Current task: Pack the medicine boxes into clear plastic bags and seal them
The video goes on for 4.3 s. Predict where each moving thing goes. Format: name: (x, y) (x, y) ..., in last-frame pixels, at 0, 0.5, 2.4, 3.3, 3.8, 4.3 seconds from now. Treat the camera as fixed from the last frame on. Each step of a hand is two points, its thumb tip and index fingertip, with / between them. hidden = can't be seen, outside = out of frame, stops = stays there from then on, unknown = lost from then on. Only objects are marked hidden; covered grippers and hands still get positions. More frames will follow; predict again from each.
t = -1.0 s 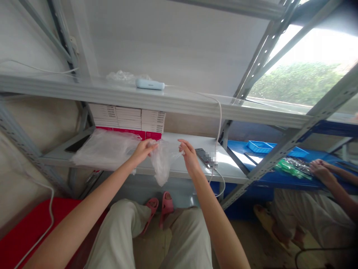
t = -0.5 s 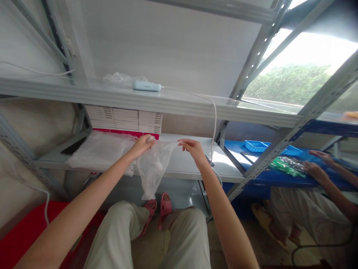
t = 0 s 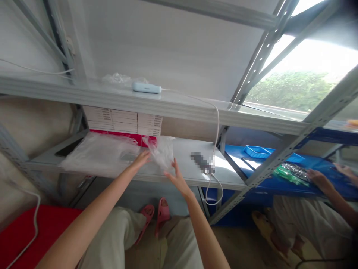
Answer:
clear plastic bag: (161, 154) (161, 153) (161, 172) (160, 173) (162, 175) (169, 177)
left hand: (152, 151)/(152, 151) (156, 163)/(155, 166) (146, 180)/(143, 179) (139, 178)/(141, 182) (141, 179)/(139, 176) (159, 169)/(159, 172)
right hand: (165, 170)/(173, 157) (164, 162)/(162, 158) unknown

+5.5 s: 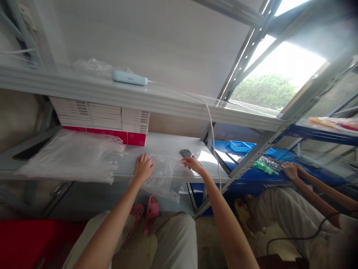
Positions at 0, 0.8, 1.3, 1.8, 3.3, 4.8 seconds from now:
clear plastic bag: (162, 176) (157, 175) (158, 184) (153, 184) (76, 158) (74, 156)
right hand: (182, 162)/(181, 162) (181, 162)/(180, 159) (159, 163)/(159, 162) (163, 155)/(162, 160) (95, 126)/(94, 124) (110, 135)/(106, 135)

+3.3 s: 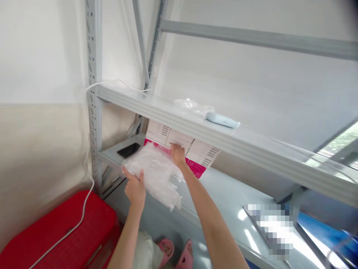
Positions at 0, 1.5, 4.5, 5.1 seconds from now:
stack of clear plastic bags: (153, 174) (154, 172) (158, 170) (158, 168)
left hand: (142, 170)/(121, 169) (149, 179)/(136, 178) unknown
right hand: (172, 147)/(170, 144) (180, 159)/(176, 157) (169, 213)/(173, 177) (171, 194)/(172, 188)

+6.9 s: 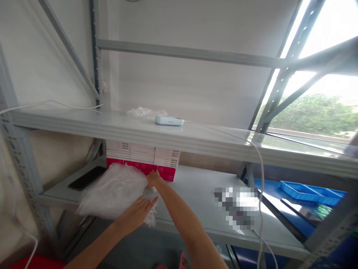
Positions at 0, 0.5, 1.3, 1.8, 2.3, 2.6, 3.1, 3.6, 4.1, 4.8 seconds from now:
stack of clear plastic bags: (116, 192) (111, 189) (112, 183) (112, 185) (111, 184) (112, 186) (115, 194) stops
left hand: (144, 225)/(158, 199) (140, 217)/(149, 207) (137, 208)/(147, 197) (140, 197)/(149, 195) (136, 208)/(148, 197) (137, 201)/(150, 194) (130, 217)/(153, 197) (131, 216)/(146, 197) (166, 203)/(171, 184) (179, 188)/(180, 186)
right hand: (148, 189)/(147, 179) (147, 187)/(144, 177) (145, 180)/(143, 176) (145, 180)/(143, 178) (145, 184)/(144, 171) (151, 188)/(150, 166) (170, 205)/(169, 186) (172, 205)/(169, 193) (175, 203)/(169, 194) (190, 196)/(185, 189)

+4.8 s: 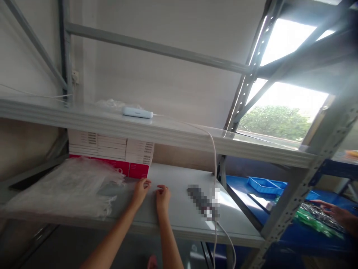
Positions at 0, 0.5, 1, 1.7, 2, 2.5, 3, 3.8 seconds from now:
clear plastic bag: hidden hidden hidden hidden hidden hidden (89, 185) (103, 176)
left hand: (150, 185)/(151, 183) (148, 191)/(153, 188) (153, 192)/(155, 187) (150, 195)/(157, 185) (152, 194)/(157, 188) (138, 194)/(146, 188) (73, 202)/(74, 207) (75, 156)/(76, 167)
right hand: (160, 193)/(156, 186) (159, 191)/(155, 187) (157, 190)/(156, 187) (159, 191)/(158, 186) (159, 191)/(160, 186) (158, 191)/(159, 186) (133, 185)/(134, 176) (142, 167)/(137, 165)

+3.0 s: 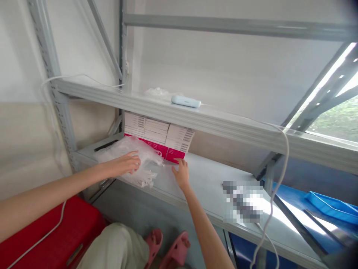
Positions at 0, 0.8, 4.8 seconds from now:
clear plastic bag: (140, 159) (153, 154) (184, 186)
left hand: (135, 169)/(135, 173) (141, 136)/(141, 144) unknown
right hand: (173, 167)/(173, 159) (190, 153)/(184, 151) unknown

